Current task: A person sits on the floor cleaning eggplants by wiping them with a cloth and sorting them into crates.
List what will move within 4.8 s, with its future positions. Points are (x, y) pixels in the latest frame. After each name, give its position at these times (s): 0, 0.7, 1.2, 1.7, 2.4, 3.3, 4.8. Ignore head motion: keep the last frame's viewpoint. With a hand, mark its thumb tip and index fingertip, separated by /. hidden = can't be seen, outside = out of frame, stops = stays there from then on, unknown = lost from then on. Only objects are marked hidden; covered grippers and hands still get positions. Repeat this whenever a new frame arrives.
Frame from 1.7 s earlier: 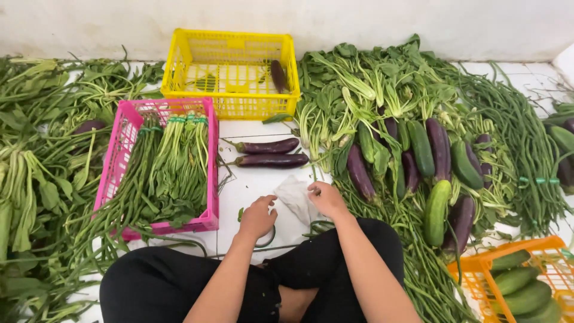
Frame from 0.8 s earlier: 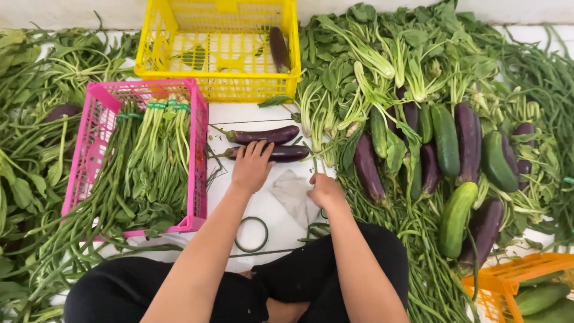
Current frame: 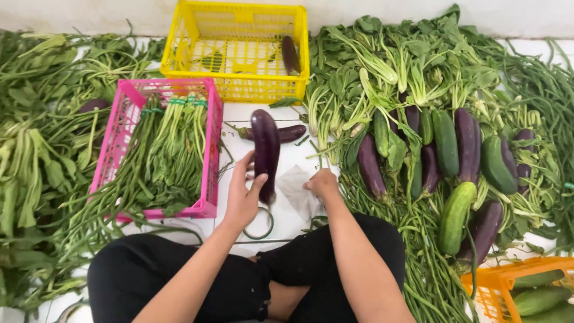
long purple eggplant: (265, 154) (246, 181) (269, 197) (247, 182) (264, 183) (261, 188) (276, 197)
white wiping cloth: (298, 191) (299, 188) (281, 161) (222, 213) (240, 186) (249, 172) (285, 148)
left hand: (266, 174)/(254, 150) (247, 185)/(238, 174) (264, 190)/(269, 179) (232, 181)/(251, 179) (254, 187)/(257, 173) (254, 183)/(249, 167) (270, 194)/(272, 175)
right hand: (306, 187)/(312, 184) (309, 171)/(315, 160) (290, 175)/(291, 165) (248, 232)/(230, 206) (263, 203)/(252, 179) (267, 186)/(266, 169) (306, 160)/(287, 149)

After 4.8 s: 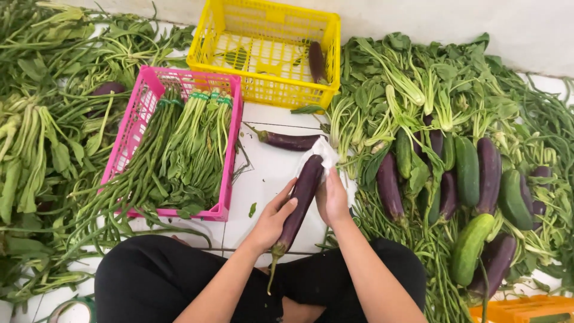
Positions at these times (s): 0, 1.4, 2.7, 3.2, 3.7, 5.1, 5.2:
long purple eggplant: (300, 203) (288, 190) (307, 204) (298, 202) (301, 203) (281, 191) (286, 204)
white wiping cloth: (323, 155) (290, 176) (328, 154) (322, 150) (320, 155) (276, 181) (285, 165)
left hand: (294, 200)/(296, 179) (259, 186)/(292, 186) (299, 209)/(300, 181) (290, 201)/(295, 177) (286, 203)/(304, 188) (273, 193)/(280, 177) (283, 195)/(277, 178)
right hand: (333, 168)/(314, 154) (283, 202)/(271, 185) (342, 167)/(328, 162) (325, 169)/(327, 163) (341, 160)/(324, 162) (277, 208)/(281, 177) (284, 186)/(294, 160)

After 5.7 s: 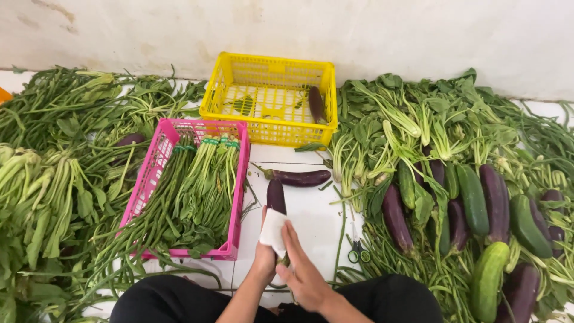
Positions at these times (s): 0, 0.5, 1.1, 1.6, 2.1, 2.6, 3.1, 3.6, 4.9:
long purple eggplant: (277, 215) (278, 220) (289, 232) (311, 238) (303, 243) (312, 243) (316, 246) (293, 224) (301, 234)
white wiping cloth: (273, 231) (274, 239) (293, 195) (317, 185) (305, 214) (311, 201) (321, 206) (309, 209) (320, 202)
left hand: (272, 222)/(276, 210) (275, 230)/(266, 211) (280, 228)/(284, 204) (298, 241)/(305, 217) (292, 237)/(308, 247) (312, 249)/(307, 229) (313, 250)/(310, 232) (292, 230)/(288, 210) (292, 232)/(297, 211)
right hand: (277, 264)/(283, 224) (285, 284)/(284, 237) (290, 234)/(303, 195) (332, 192)/(314, 197) (303, 230)/(291, 228) (313, 207)/(314, 203) (330, 193)/(334, 213) (309, 218)/(304, 210) (320, 212)/(308, 207)

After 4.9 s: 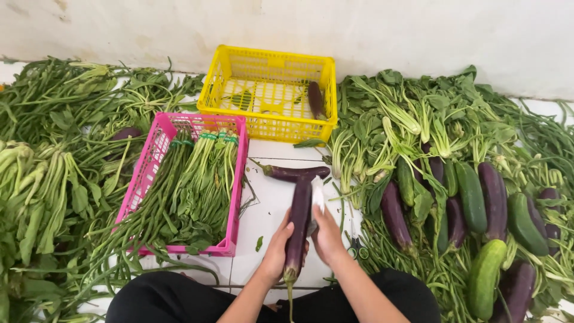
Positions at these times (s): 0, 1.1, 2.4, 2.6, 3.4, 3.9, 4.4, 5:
long purple eggplant: (299, 227) (288, 218) (295, 227) (281, 216) (289, 216) (306, 232) (310, 230) (296, 224)
white wiping cloth: (317, 196) (279, 217) (290, 209) (273, 245) (281, 231) (314, 180) (324, 183) (292, 208)
left hand: (290, 225)/(294, 204) (277, 222)/(294, 228) (281, 228)/(297, 231) (271, 216)/(276, 201) (278, 217)/(281, 203) (293, 226)/(304, 209) (294, 228)/(311, 238) (282, 229)/(292, 242)
right hand: (317, 206)/(305, 201) (285, 242)/(273, 217) (293, 230)/(285, 208) (283, 271)/(269, 243) (287, 261)/(278, 230) (328, 184)/(313, 185) (344, 184)/(333, 195) (286, 229)/(281, 207)

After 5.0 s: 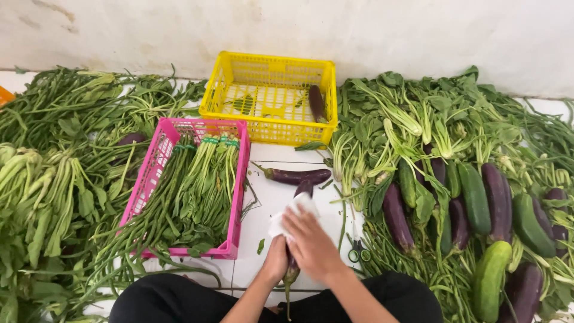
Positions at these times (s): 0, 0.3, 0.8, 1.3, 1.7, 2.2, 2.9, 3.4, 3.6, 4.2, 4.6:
long purple eggplant: (298, 231) (306, 240) (313, 246) (301, 230) (281, 225) (279, 217) (281, 221) (300, 227) (292, 227) (287, 227) (302, 242)
white wiping cloth: (292, 215) (310, 197) (311, 215) (310, 205) (282, 209) (273, 233) (289, 221) (316, 215) (307, 225) (278, 229) (303, 196)
left hand: (284, 237)/(294, 250) (301, 242)/(302, 229) (307, 244)/(312, 237) (285, 230)/(304, 238) (270, 224)/(287, 226) (273, 227)/(274, 220) (273, 221)/(281, 216) (290, 230)/(295, 224) (285, 227)/(292, 219) (277, 231)/(287, 231) (295, 241)/(300, 234)
right hand: (287, 237)/(282, 215) (314, 206)/(311, 189) (315, 203)/(321, 219) (324, 199)/(310, 206) (287, 233)/(290, 208) (278, 262)/(272, 230) (289, 247)/(290, 222) (317, 207)/(301, 212) (295, 238)/(295, 220) (281, 252)/(278, 225) (306, 206)/(306, 189)

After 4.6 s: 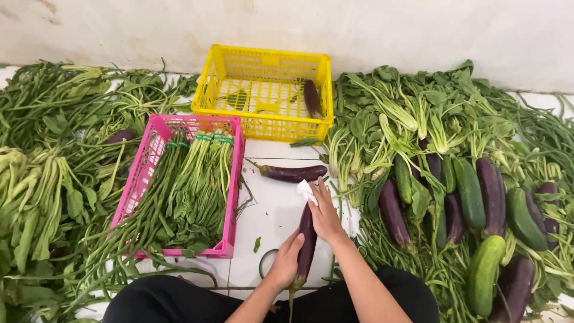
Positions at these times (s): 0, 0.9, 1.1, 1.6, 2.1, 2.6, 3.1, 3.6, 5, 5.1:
long purple eggplant: (307, 238) (307, 237) (307, 240) (311, 235) (306, 224) (307, 228) (290, 222) (306, 243) (290, 214) (291, 213)
white wiping cloth: (307, 191) (305, 204) (306, 204) (319, 182) (322, 210) (312, 185) (281, 220) (303, 208) (310, 241) (311, 241)
left hand: (299, 237)/(304, 230) (301, 231)/(303, 222) (304, 234)/(302, 222) (307, 235)/(306, 221) (297, 227)/(301, 220) (292, 224)/(310, 239) (285, 220)/(299, 230) (307, 232)/(302, 227) (288, 217)/(280, 212) (290, 217)/(281, 212)
right hand: (310, 202)/(309, 184) (300, 213)/(303, 191) (300, 217)/(300, 200) (327, 189)/(326, 185) (327, 202)/(314, 202) (336, 188)/(322, 188) (286, 240)/(273, 222) (303, 214)/(301, 208) (289, 233)/(296, 217) (290, 234)/(297, 217)

